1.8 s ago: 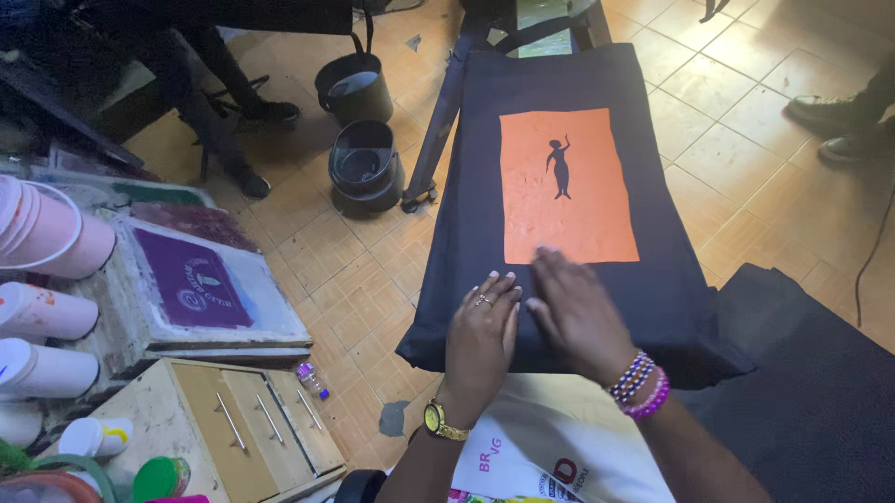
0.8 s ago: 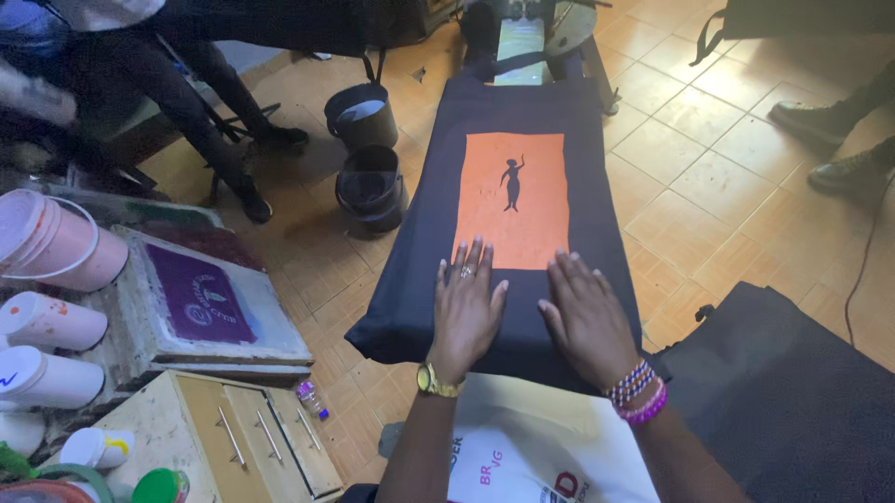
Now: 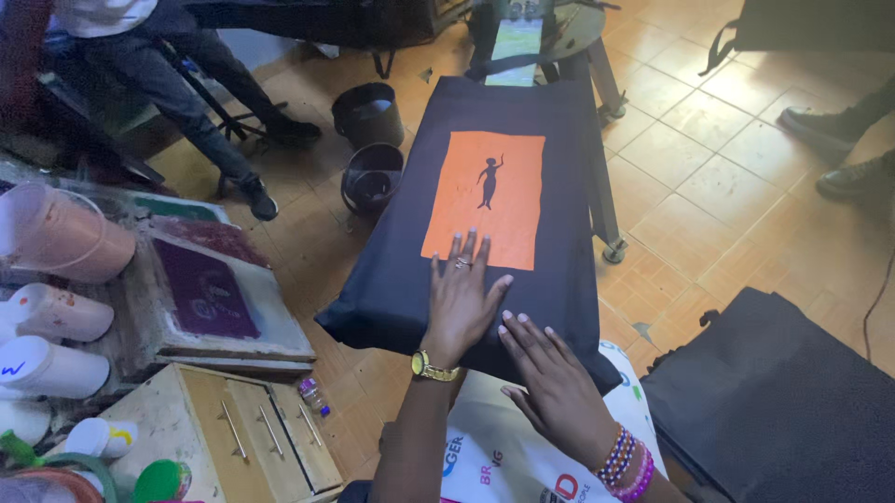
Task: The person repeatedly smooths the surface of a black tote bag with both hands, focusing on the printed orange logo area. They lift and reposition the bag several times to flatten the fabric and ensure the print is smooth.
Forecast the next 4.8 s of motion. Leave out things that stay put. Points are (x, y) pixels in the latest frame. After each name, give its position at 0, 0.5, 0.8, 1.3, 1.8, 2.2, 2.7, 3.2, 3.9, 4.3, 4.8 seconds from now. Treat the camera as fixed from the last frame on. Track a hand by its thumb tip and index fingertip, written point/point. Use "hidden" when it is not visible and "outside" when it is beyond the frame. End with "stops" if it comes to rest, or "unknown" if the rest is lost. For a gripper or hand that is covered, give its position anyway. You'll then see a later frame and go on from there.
black tote bag with orange print: (482, 214) (476, 213) (476, 213) (485, 212) (505, 210) (517, 210) (531, 213) (537, 212) stops
left hand: (510, 276)/(488, 237) (491, 233)/(474, 194) (494, 234)/(486, 193) (472, 264)/(463, 235) (491, 272)/(483, 239) (503, 281)/(504, 254) (513, 289)/(515, 256) (521, 292)/(521, 257) (527, 293)/(522, 260) stops
right hand: (501, 387)/(499, 331) (500, 395)/(492, 340) (498, 396)/(491, 340) (505, 310)/(503, 275) (517, 287)/(532, 254) (512, 288)/(518, 256) (534, 278)/(546, 249) (535, 283)/(551, 248) (537, 292)/(540, 255) (547, 282)/(569, 252) (546, 284)/(571, 255)

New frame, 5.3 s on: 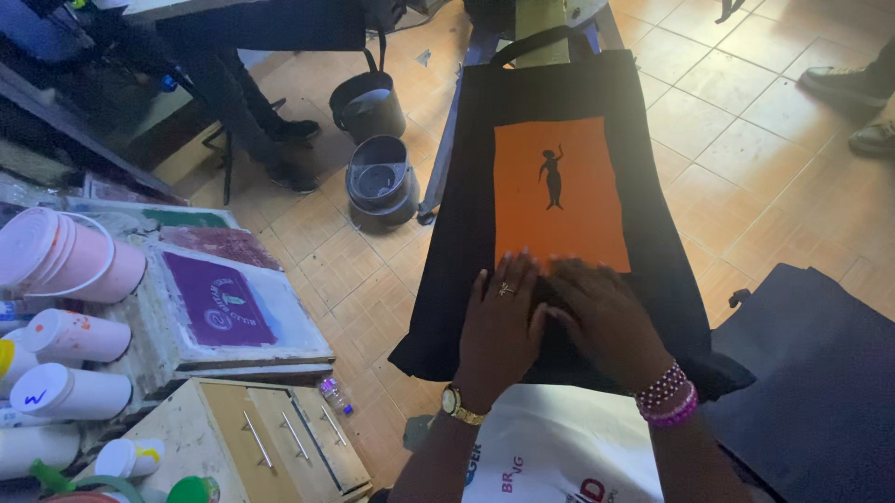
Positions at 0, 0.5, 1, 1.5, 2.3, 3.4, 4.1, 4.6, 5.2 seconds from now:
black tote bag with orange print: (559, 210) (557, 209) (555, 213) (551, 209) (534, 209) (516, 215) (510, 214) (502, 220) (361, 202)
left hand: (546, 305)/(539, 265) (543, 296)/(536, 269) (542, 322)/(548, 316) (561, 295)/(534, 245) (501, 290)/(486, 255) (532, 317)/(539, 281) (552, 311)/(561, 275) (531, 308)/(521, 275) (560, 362)/(577, 378)
right hand: (549, 311)/(544, 275) (566, 287)/(574, 257) (597, 292)/(607, 259) (597, 333)/(606, 290) (571, 348)/(577, 302) (557, 358)/(562, 307) (551, 361)/(557, 309) (548, 388)/(545, 339) (577, 402)/(557, 392)

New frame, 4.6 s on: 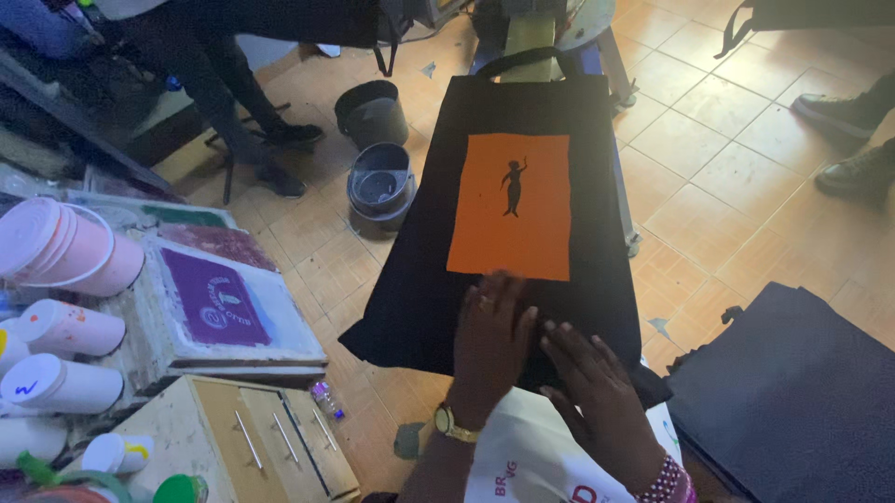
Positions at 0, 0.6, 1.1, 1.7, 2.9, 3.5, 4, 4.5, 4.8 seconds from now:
black tote bag with orange print: (510, 219) (382, 194) (297, 26) stops
black tote bag with orange print: (825, 14) (825, 14) (825, 14) (825, 14) (572, 208) stops
left hand: (531, 310)/(522, 277) (559, 362)/(575, 379) (507, 341)/(527, 364) (545, 359)/(554, 375) (514, 292)/(508, 260) (533, 309)/(544, 285) (544, 310)/(543, 277) (531, 314)/(538, 303) (502, 298)/(499, 295)
right hand: (545, 389)/(544, 340) (574, 402)/(555, 392) (627, 385)/(608, 376) (732, 381)/(718, 365) (520, 327)/(527, 276) (541, 327)/(548, 280) (550, 326)/(563, 274) (584, 313)/(576, 290) (672, 299)/(654, 290)

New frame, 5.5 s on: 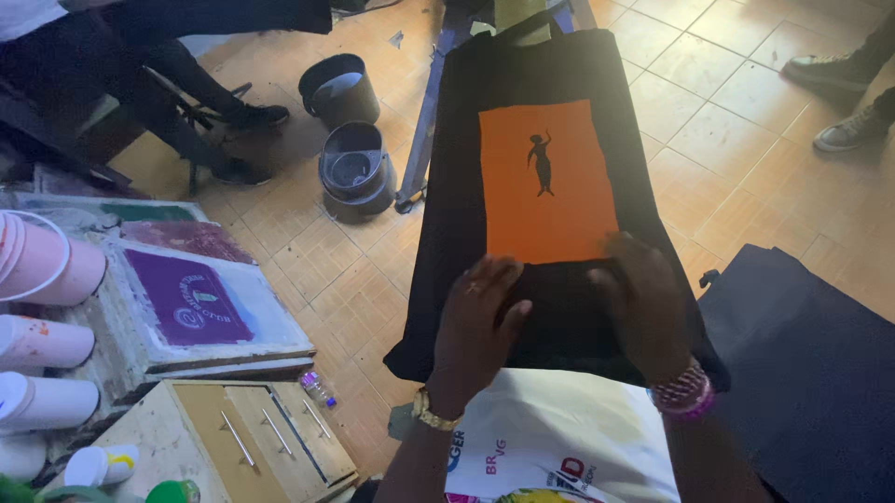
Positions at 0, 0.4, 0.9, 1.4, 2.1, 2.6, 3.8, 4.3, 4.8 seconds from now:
left hand: (532, 300)/(521, 264) (548, 308)/(533, 268) (540, 306)/(532, 269) (552, 309)/(538, 273) (433, 282)/(433, 293) (411, 279)/(408, 302) (398, 276)/(400, 296) (396, 275)/(394, 299) (391, 276)/(395, 297)
right hand: (588, 266)/(603, 241) (556, 278)/(582, 240) (549, 282)/(568, 238) (561, 273)/(562, 270) (692, 277)/(685, 284) (703, 272)/(698, 281) (684, 222)/(681, 222) (695, 184)/(692, 182) (690, 187)/(687, 185)

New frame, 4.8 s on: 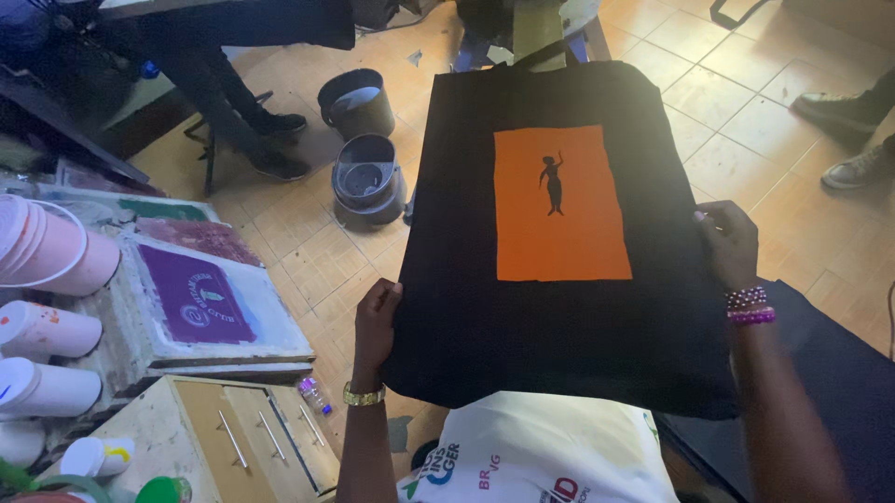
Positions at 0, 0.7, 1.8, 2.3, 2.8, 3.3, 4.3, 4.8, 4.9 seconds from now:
black tote bag with orange print: (557, 226) (560, 227) (556, 232) (557, 230) (560, 226) (554, 222) (537, 223) (512, 218) (506, 218)
left hand: (398, 284)/(401, 305) (414, 314)/(411, 328) (379, 324)/(388, 335) (385, 325)/(394, 335) (384, 345)/(404, 307) (517, 314)/(509, 268) (546, 304)/(532, 245) (486, 287)/(437, 240) (486, 311)/(440, 256)
right hand: (698, 213)/(695, 212) (702, 272)/(695, 287) (755, 343)/(749, 354) (749, 345)/(744, 354) (725, 342)/(738, 331) (598, 354)/(584, 317) (542, 291)/(528, 243) (567, 279)/(578, 230) (573, 313)/(586, 262)

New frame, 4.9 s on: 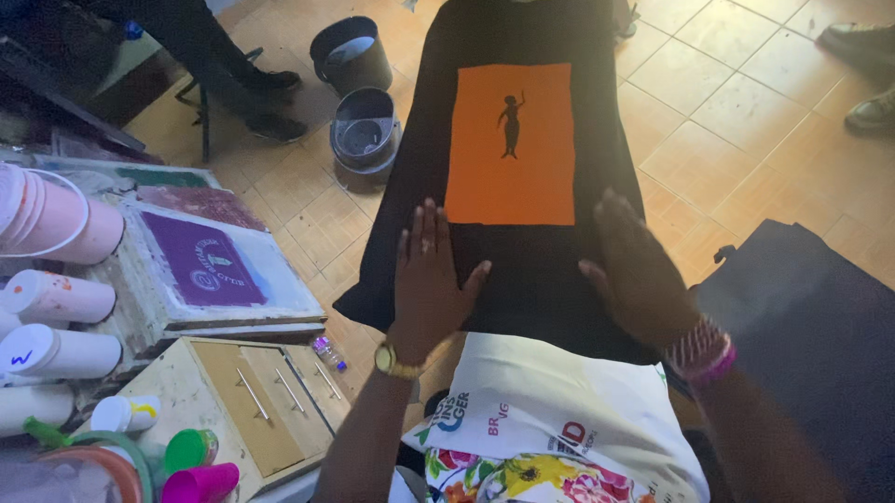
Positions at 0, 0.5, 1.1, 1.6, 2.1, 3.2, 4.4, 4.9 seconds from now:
black tote bag with orange print: (510, 165) (483, 173) (435, 169) (369, 169) outside stops
black tote bag with orange print: hidden hidden outside outside outside outside (582, 163) (589, 163)
left hand: (491, 262)/(442, 207) (523, 297)/(503, 248) (456, 241)/(425, 206) (466, 288)/(489, 303) (514, 326)/(528, 340) (553, 349)/(563, 355) (556, 278)/(537, 224) (556, 277)/(544, 227)
right hand: (581, 262)/(595, 209) (585, 382)/(555, 349) (581, 372)/(553, 367) (586, 373)/(562, 366) (603, 376)/(576, 365) (635, 368)/(602, 353) (578, 269)/(567, 223) (566, 286)/(550, 240)

